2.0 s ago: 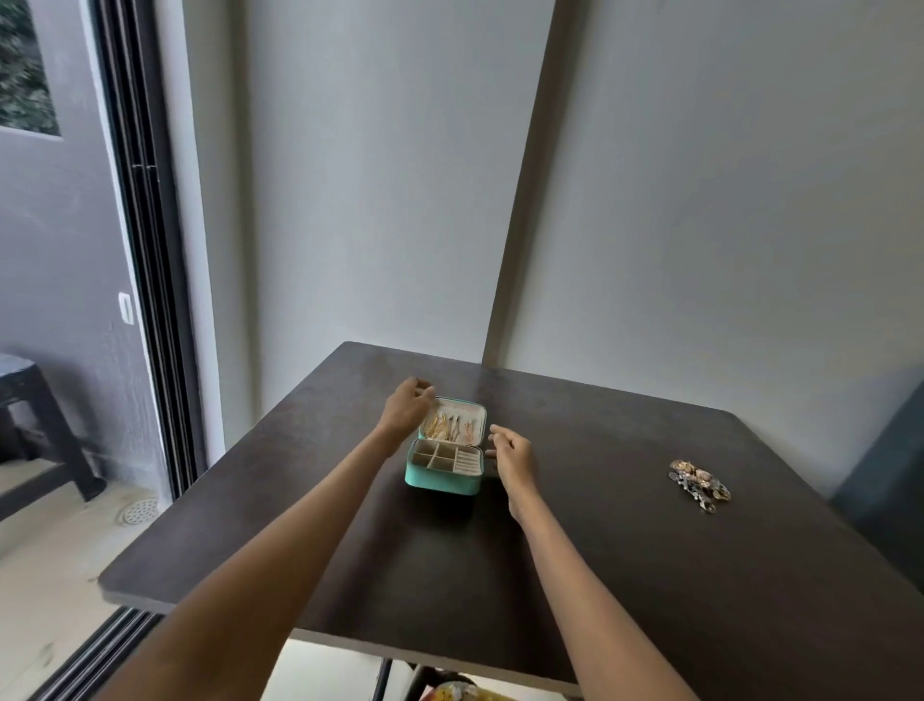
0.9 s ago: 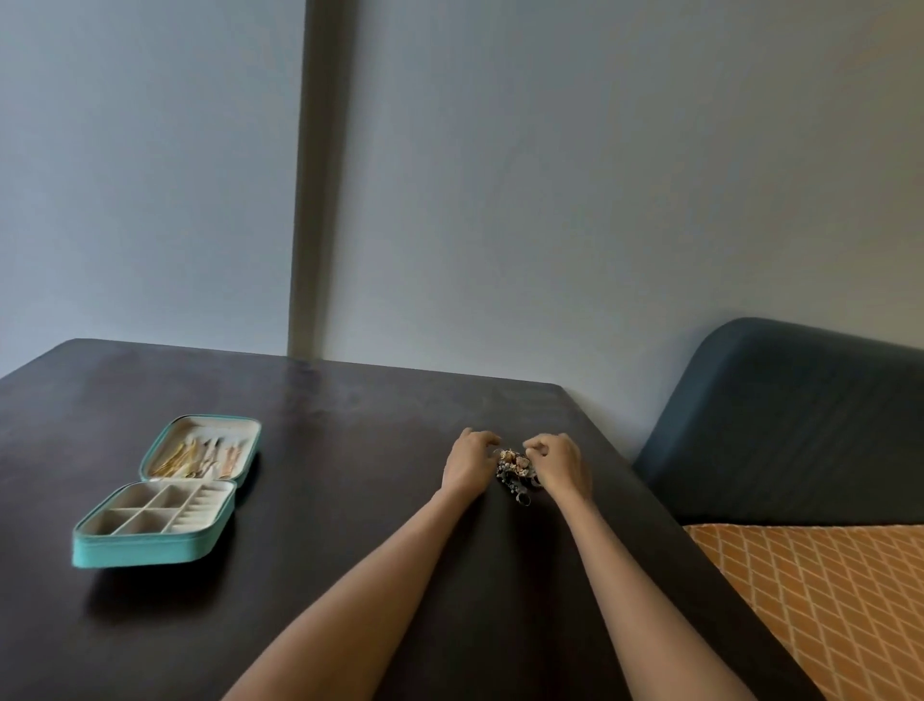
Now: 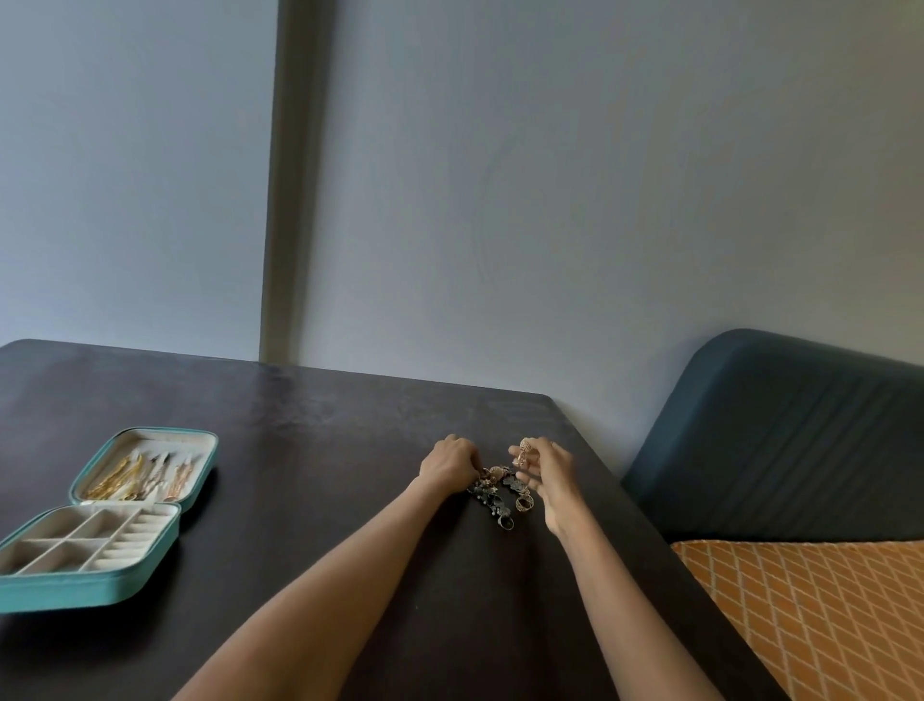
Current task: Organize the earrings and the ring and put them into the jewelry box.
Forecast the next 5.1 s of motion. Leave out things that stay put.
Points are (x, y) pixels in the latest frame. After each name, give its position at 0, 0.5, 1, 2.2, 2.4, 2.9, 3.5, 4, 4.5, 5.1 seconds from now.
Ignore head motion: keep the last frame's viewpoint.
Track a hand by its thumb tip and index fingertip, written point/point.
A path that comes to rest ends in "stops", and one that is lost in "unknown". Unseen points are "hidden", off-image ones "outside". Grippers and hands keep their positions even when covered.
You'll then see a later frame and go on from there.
rose gold earring: (524, 455) (507, 464) (514, 462) (130, 469) (93, 509) (79, 576) (70, 590) stops
rose gold earring: (495, 473) (495, 473) (492, 472) (97, 468) (65, 520) (53, 585) (52, 598) stops
left hand: (474, 470)/(478, 467) (464, 450)/(470, 443) (490, 470)/(484, 463) (133, 447)/(155, 430) (88, 498)/(107, 474) (73, 567)/(93, 540) (63, 541)/(74, 530) (130, 507)/(144, 508) (416, 520)/(423, 501) (472, 495)/(472, 476)
right hand: (529, 443)/(522, 446) (512, 449)/(509, 453) (518, 446)/(514, 449) (142, 459)/(142, 444) (95, 500)/(99, 500) (80, 563)/(70, 570) (100, 585)/(100, 563) (145, 538)/(130, 535) (443, 517)/(439, 511) (505, 511)/(510, 508)

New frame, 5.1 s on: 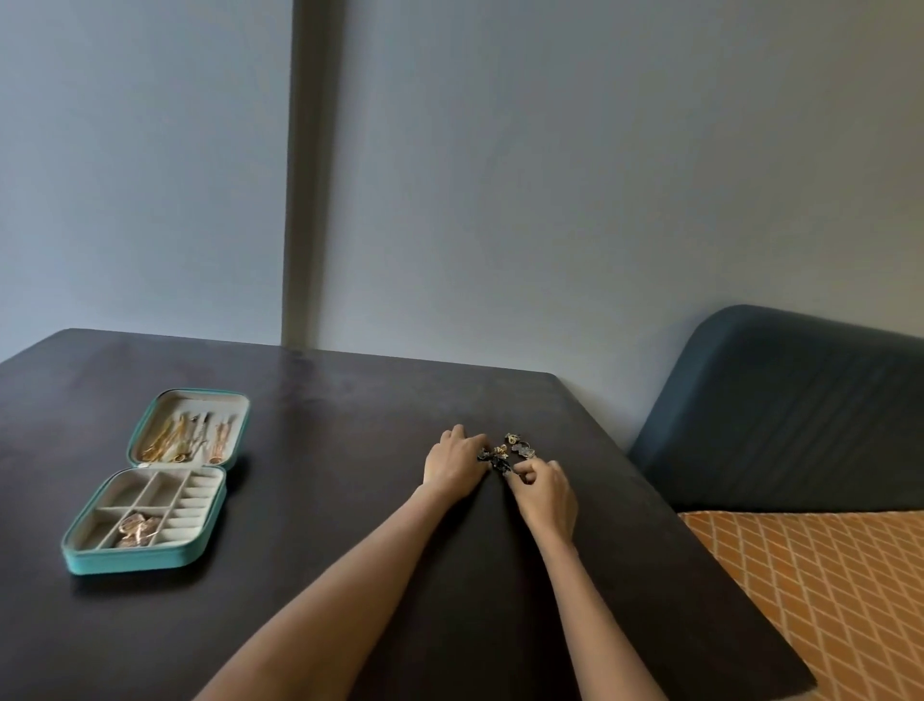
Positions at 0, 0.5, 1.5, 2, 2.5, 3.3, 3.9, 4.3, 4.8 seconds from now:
dark silver dangling earring: (487, 455) (478, 459) (461, 425) (465, 411) (476, 414) (456, 442) (457, 446) stops
dark silver dangling earring: (500, 465) (500, 465) (500, 465) (500, 465) (500, 465) (489, 455) (492, 448) (483, 443) (467, 450)
left hand: (484, 458)/(483, 442) (466, 442)/(474, 441) (460, 413)/(465, 411) (468, 407)/(471, 395) (481, 407)/(480, 410) (467, 424)/(467, 419) (469, 425)/(469, 421) (465, 430)/(465, 426) (472, 425)/(469, 422)
right hand: (514, 471)/(518, 469) (529, 469)/(524, 468) (527, 461)/(521, 458) (476, 406)/(471, 396) (486, 395)/(479, 384) (493, 454)/(492, 451) (501, 441)/(497, 441) (499, 429)/(491, 426) (476, 421)/(468, 416)

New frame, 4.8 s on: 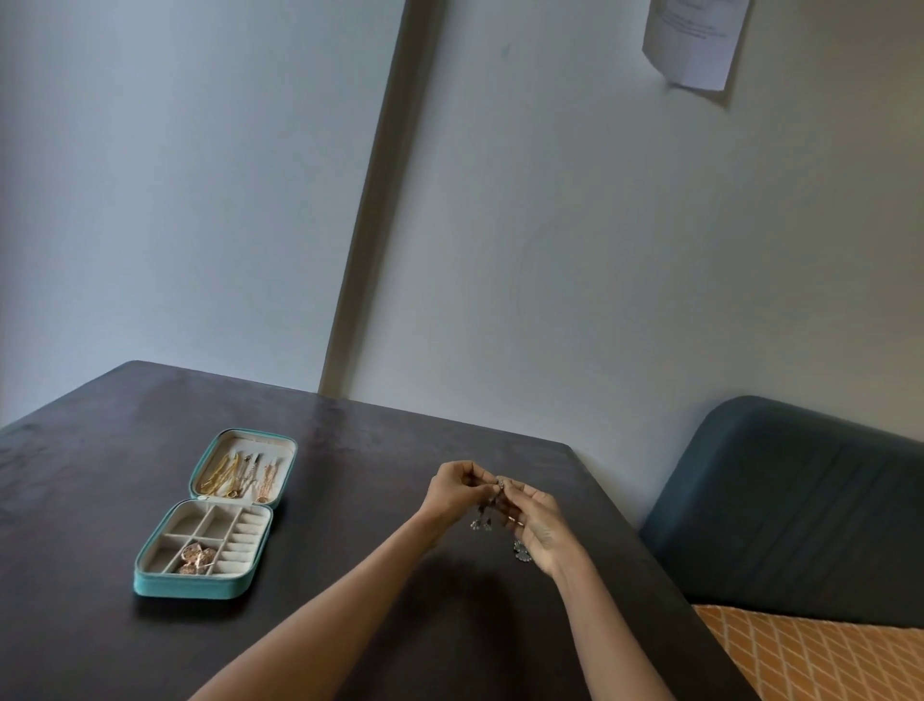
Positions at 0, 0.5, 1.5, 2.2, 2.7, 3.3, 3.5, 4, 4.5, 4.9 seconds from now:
dark silver dangling earring: (479, 516) (459, 492) (408, 444) (366, 456) (221, 469) (180, 516) (186, 519) stops
dark silver dangling earring: (491, 515) (472, 489) (416, 450) (376, 457) (270, 435) (221, 476) (206, 475) (196, 503) (197, 521) (191, 525)
left hand: (497, 491)/(494, 487) (482, 462)/(479, 465) (430, 415)/(428, 420) (375, 418)/(378, 420) (238, 439)/(247, 435) (186, 493)/(190, 484) (192, 494)/(193, 493) (181, 456)/(200, 492) (187, 460)/(186, 502) (202, 454)/(210, 500)
right hand: (501, 487)/(493, 481) (491, 457)/(490, 460) (432, 445)/(419, 441) (387, 419)/(384, 417) (288, 422)/(299, 418) (232, 461)/(240, 453) (218, 458)/(227, 455) (214, 484)/(209, 478) (227, 505)/(223, 491) (239, 511)/(226, 498)

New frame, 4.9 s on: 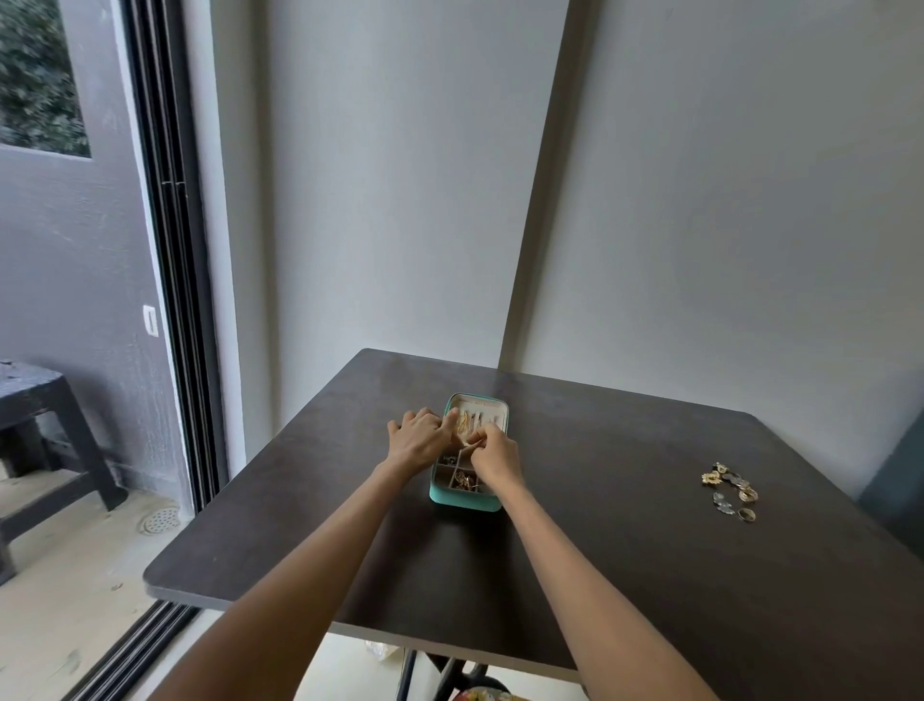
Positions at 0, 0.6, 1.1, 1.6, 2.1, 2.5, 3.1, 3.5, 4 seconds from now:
gold earring: (710, 478) (710, 478) (710, 478) (719, 475) (726, 471) (734, 477) (740, 484) (734, 480) (730, 478)
left hand: (454, 407)/(456, 443) (665, 474)/(659, 470) (698, 475)/(694, 458) (720, 481)/(720, 477) (728, 471)/(733, 466) (726, 476)/(734, 463) (745, 489)/(745, 475) (733, 484)/(734, 475) (731, 480)/(740, 473)
right hand: (480, 451)/(468, 442) (683, 482)/(679, 475) (762, 505)/(756, 497) (764, 501)/(756, 495) (736, 483)/(736, 472) (742, 485)/(743, 475) (748, 489)/(750, 486) (737, 489)/(741, 484) (736, 488)/(737, 484)

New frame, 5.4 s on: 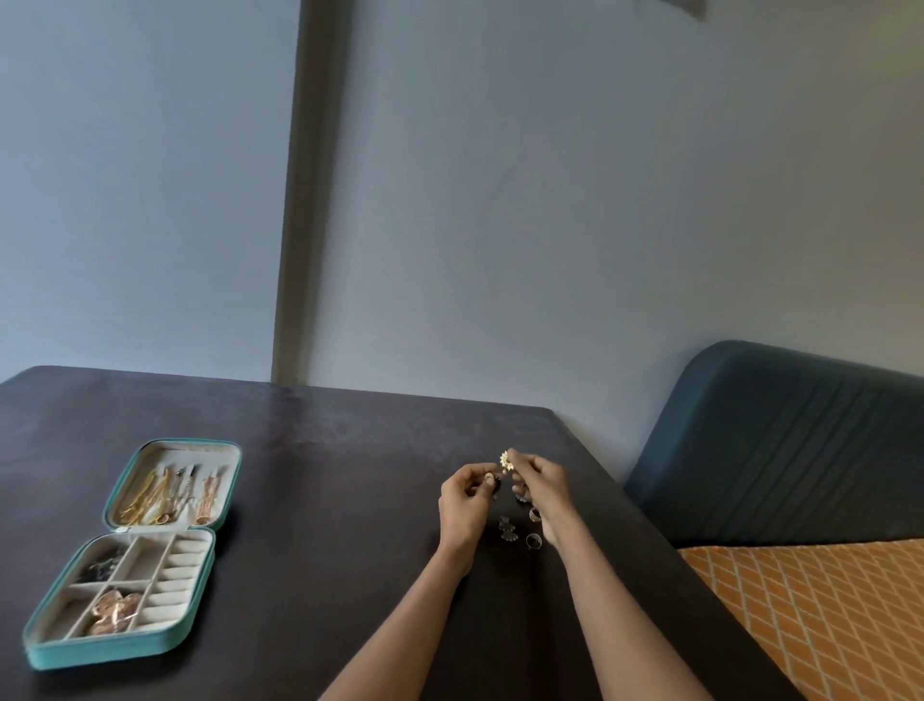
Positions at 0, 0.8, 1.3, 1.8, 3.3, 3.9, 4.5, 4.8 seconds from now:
gold earring: (491, 480) (382, 464) (335, 471) (292, 484) (142, 551) (143, 557) (141, 564) (141, 564)
gold earring: (507, 461) (393, 457) (348, 472) (307, 479) (187, 516) (179, 533) (171, 526) (167, 534)
left hand: (489, 482)/(499, 470) (383, 457)/(394, 453) (333, 459)/(340, 454) (299, 472)/(307, 464) (170, 526)/(170, 522) (160, 518)/(158, 517) (136, 472)/(150, 530) (125, 487)/(132, 499)
right hand: (510, 452)/(505, 462) (392, 458)/(397, 455) (349, 478)/(355, 463) (312, 484)/(313, 471) (190, 516)/(202, 498) (181, 521)/(189, 504) (181, 524)/(173, 511) (195, 517)/(175, 512)

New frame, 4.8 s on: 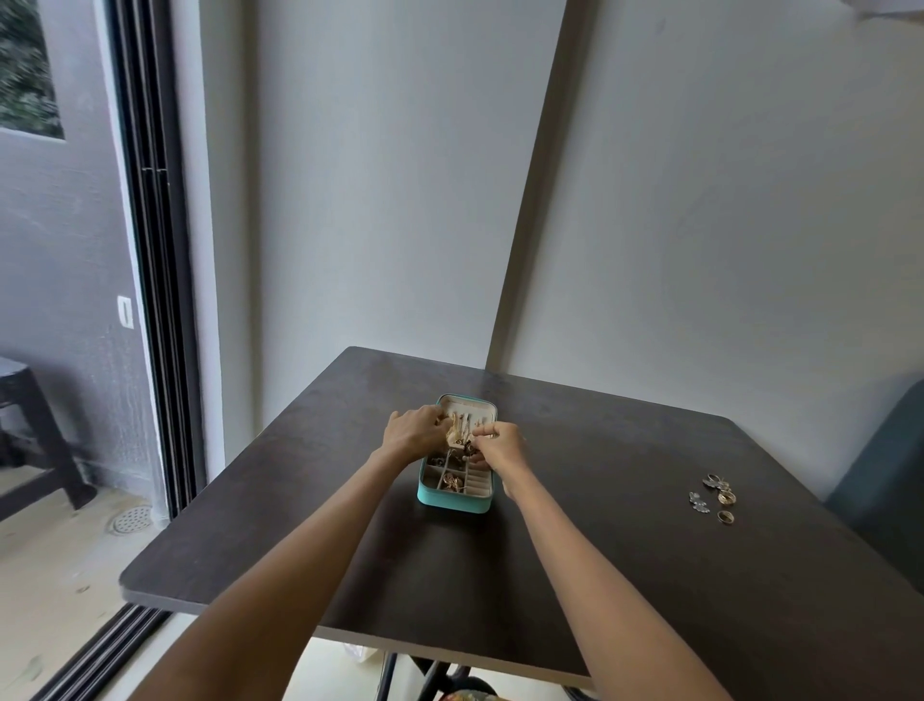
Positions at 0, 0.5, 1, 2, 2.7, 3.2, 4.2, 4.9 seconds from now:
ornate silver earring: (715, 483) (715, 483) (715, 483) (715, 483) (716, 481) (724, 469) (656, 449) (642, 435)
ornate silver earring: (699, 503) (699, 503) (699, 503) (699, 503) (699, 503) (699, 503) (691, 499) (649, 440)
left hand: (447, 415)/(443, 425) (456, 413)/(441, 439) (458, 411)/(444, 450) (681, 495)/(673, 478) (684, 467)/(692, 463) (703, 471)/(704, 457) (657, 455)/(656, 450) (640, 433)/(639, 430)
right hand: (478, 442)/(471, 436) (463, 445)/(462, 436) (479, 433)/(471, 441) (755, 511)/(745, 502) (720, 475)/(716, 476) (722, 468)/(719, 460) (691, 487)/(691, 497) (646, 431)/(646, 427)

